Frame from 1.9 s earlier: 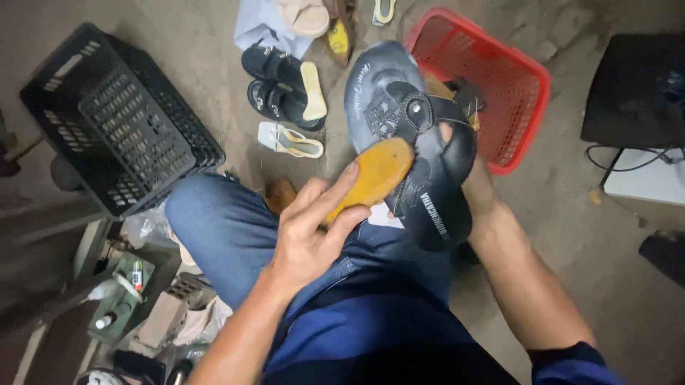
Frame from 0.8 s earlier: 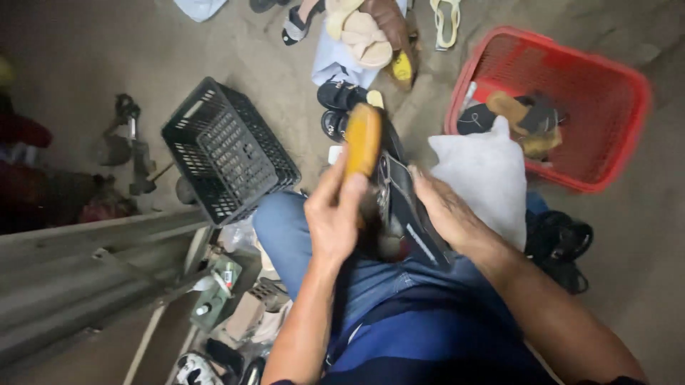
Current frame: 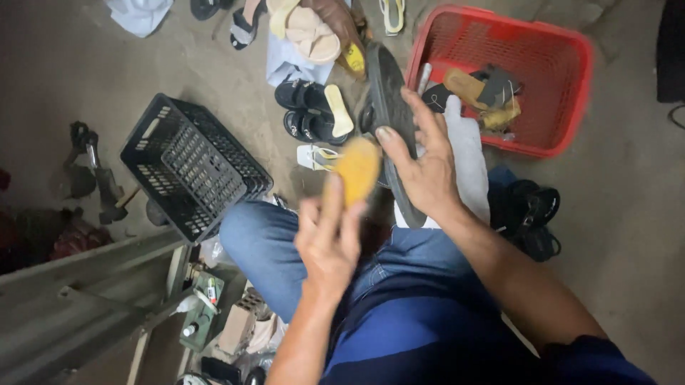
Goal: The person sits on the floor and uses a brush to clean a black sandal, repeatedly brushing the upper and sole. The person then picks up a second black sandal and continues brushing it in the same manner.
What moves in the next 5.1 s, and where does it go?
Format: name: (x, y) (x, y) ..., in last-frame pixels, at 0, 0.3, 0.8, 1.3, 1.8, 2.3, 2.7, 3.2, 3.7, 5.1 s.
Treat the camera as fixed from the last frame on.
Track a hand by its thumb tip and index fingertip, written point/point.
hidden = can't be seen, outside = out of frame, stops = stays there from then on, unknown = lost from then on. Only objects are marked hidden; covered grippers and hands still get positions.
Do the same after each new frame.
yellow wooden shoe brush: (356, 173) (340, 169) (344, 188) (360, 191) (340, 171) (318, 165) (323, 148) (362, 195) (337, 165) (362, 164)
black thong sandal with buckle: (390, 130) (380, 144) (378, 168) (393, 199) (428, 175) (379, 208) (399, 172) (413, 121) (396, 129) (402, 138)
left hand: (365, 212)/(344, 187) (353, 210)/(327, 186) (334, 209)/(307, 180) (343, 215)/(329, 185) (333, 211)/(331, 176) (320, 194)/(305, 170) (332, 195)/(322, 164) (350, 211)/(345, 183) (333, 199)/(330, 175) (362, 184)/(347, 154)
right hand: (385, 133)/(406, 92) (375, 147)/(392, 104) (370, 186)/(376, 133) (389, 202)/(385, 165) (414, 167)/(377, 164) (386, 160)/(379, 161) (399, 108)/(394, 113) (415, 71)/(404, 80) (426, 76)/(415, 80) (419, 122)/(393, 116)

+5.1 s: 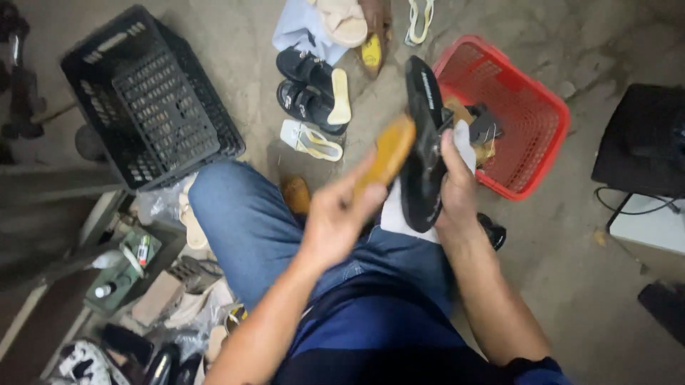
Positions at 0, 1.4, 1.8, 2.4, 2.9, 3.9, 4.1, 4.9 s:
yellow wooden shoe brush: (386, 158) (409, 184) (420, 156) (388, 159) (380, 156) (415, 162) (443, 186) (416, 150)
black thong sandal with buckle: (425, 144) (425, 131) (397, 148) (407, 186) (410, 194) (449, 194) (468, 189) (454, 149)
left hand: (382, 178)/(373, 143) (396, 213)/(398, 183) (409, 199)/(406, 167) (386, 207)/(379, 173) (369, 182)/(360, 150) (407, 197)/(411, 168) (431, 211)/(435, 180) (394, 181)/(394, 139)
right hand: (448, 134)/(422, 121) (478, 133)/(412, 127) (449, 163)/(421, 157) (442, 179)/(415, 162) (430, 194)/(401, 172) (446, 218)/(452, 179) (451, 210)/(460, 171) (444, 157)/(447, 143)

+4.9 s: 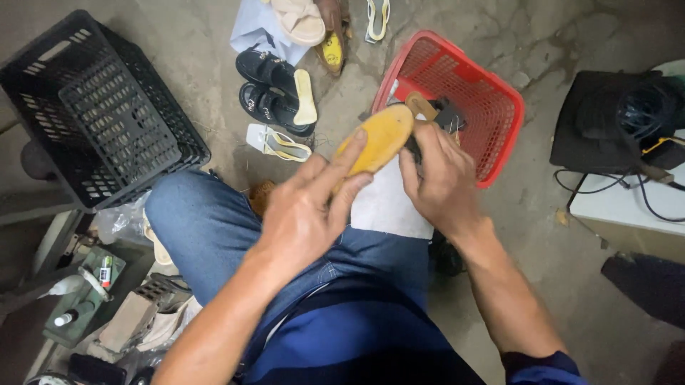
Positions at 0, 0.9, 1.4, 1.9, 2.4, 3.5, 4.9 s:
yellow wooden shoe brush: (374, 143) (394, 162) (362, 149) (389, 196) (356, 175) (386, 147) (416, 202)
black thong sandal with buckle: (412, 141) (436, 161) (393, 206) (453, 135) (447, 141) (426, 198) (432, 168)
left hand: (355, 175)/(351, 134) (375, 198)/(374, 150) (353, 178)/(347, 140) (385, 212)/(383, 177) (357, 191)/(353, 162) (388, 183)/(388, 156) (392, 211)/(395, 178)
right hand: (403, 149)/(405, 135) (465, 102)/(450, 91) (406, 149)/(400, 133) (472, 100)/(468, 106) (491, 121)/(487, 126) (441, 233)/(443, 205) (442, 199)/(426, 203)

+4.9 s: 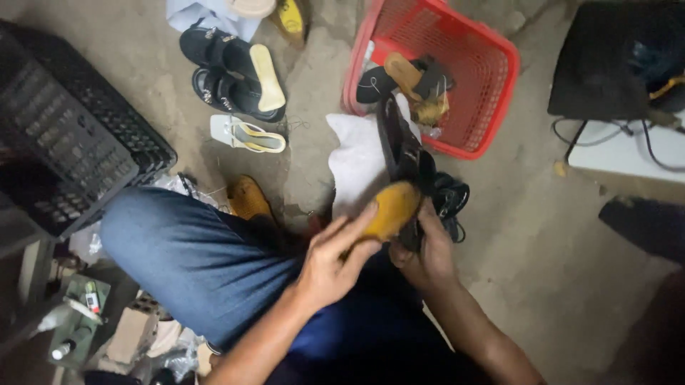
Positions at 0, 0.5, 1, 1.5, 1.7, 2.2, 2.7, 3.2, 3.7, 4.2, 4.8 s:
yellow wooden shoe brush: (389, 214) (344, 167) (352, 194) (361, 260) (354, 225) (368, 275) (374, 233) (356, 196) (362, 216) (365, 190) (374, 185)
black thong sandal with buckle: (405, 166) (389, 166) (396, 177) (383, 162) (388, 172) (428, 207) (421, 189) (396, 171) (411, 156) (406, 167) (398, 146)
left hand: (364, 226)/(361, 191) (351, 212)/(346, 180) (345, 216)/(342, 187) (357, 273)/(356, 241) (350, 259)/(348, 224) (350, 306)/(350, 264) (355, 281)/(349, 242) (345, 256)/(344, 220) (347, 264)/(345, 228) (357, 246)/(355, 212) (366, 246)/(365, 212)
right hand: (419, 200)/(402, 207) (402, 199)/(395, 200) (401, 203)/(391, 209) (403, 186)/(372, 182) (415, 200)/(372, 185) (475, 234)/(394, 163) (416, 194)/(377, 167) (408, 150)/(384, 136) (395, 152)/(392, 143) (395, 143)/(384, 132) (431, 126)/(384, 113)

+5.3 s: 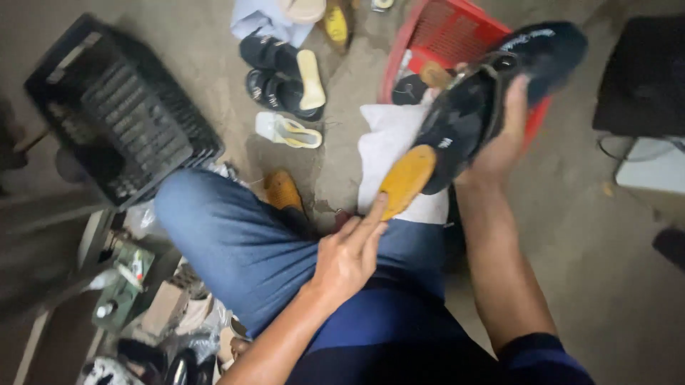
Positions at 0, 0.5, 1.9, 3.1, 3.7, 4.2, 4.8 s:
yellow wooden shoe brush: (405, 182) (382, 149) (382, 149) (384, 152) (364, 180) (404, 148) (380, 159)
black thong sandal with buckle: (490, 102) (414, 123) (422, 195) (434, 186) (423, 181) (450, 164) (440, 138)
left hand: (382, 215)/(386, 183) (364, 215)/(364, 184) (358, 201)/(364, 176) (362, 186)/(365, 161) (345, 204)/(349, 185) (370, 172)/(378, 157) (354, 185)/(361, 171)
right hand: (490, 82)/(451, 72) (444, 97)/(395, 105) (424, 166)/(401, 177) (454, 184)/(459, 149) (426, 215)/(424, 154) (442, 184)/(424, 165) (451, 165)/(450, 129)

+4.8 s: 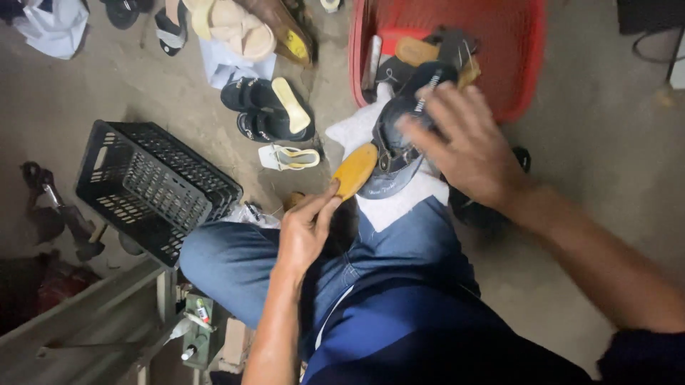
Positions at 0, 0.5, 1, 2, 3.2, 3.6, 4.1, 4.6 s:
yellow wooden shoe brush: (354, 171) (353, 185) (329, 187) (344, 175) (327, 217) (379, 170) (382, 168) (333, 140)
black thong sandal with buckle: (407, 130) (386, 116) (403, 107) (375, 119) (394, 124) (406, 192) (411, 197) (411, 197)
left hand: (337, 204)/(339, 189) (340, 215)/(339, 195) (319, 234)/(313, 211) (339, 228)/(333, 207) (330, 250)/(321, 231) (358, 203)/(356, 186) (361, 197)/(365, 189) (332, 170)/(324, 149)
right hand: (430, 152)/(409, 121) (417, 108)/(380, 99) (458, 49)/(361, 64) (412, 64)/(352, 66) (443, 94)/(396, 64) (405, 141)/(384, 155) (391, 121)/(401, 154) (372, 181)/(392, 159)

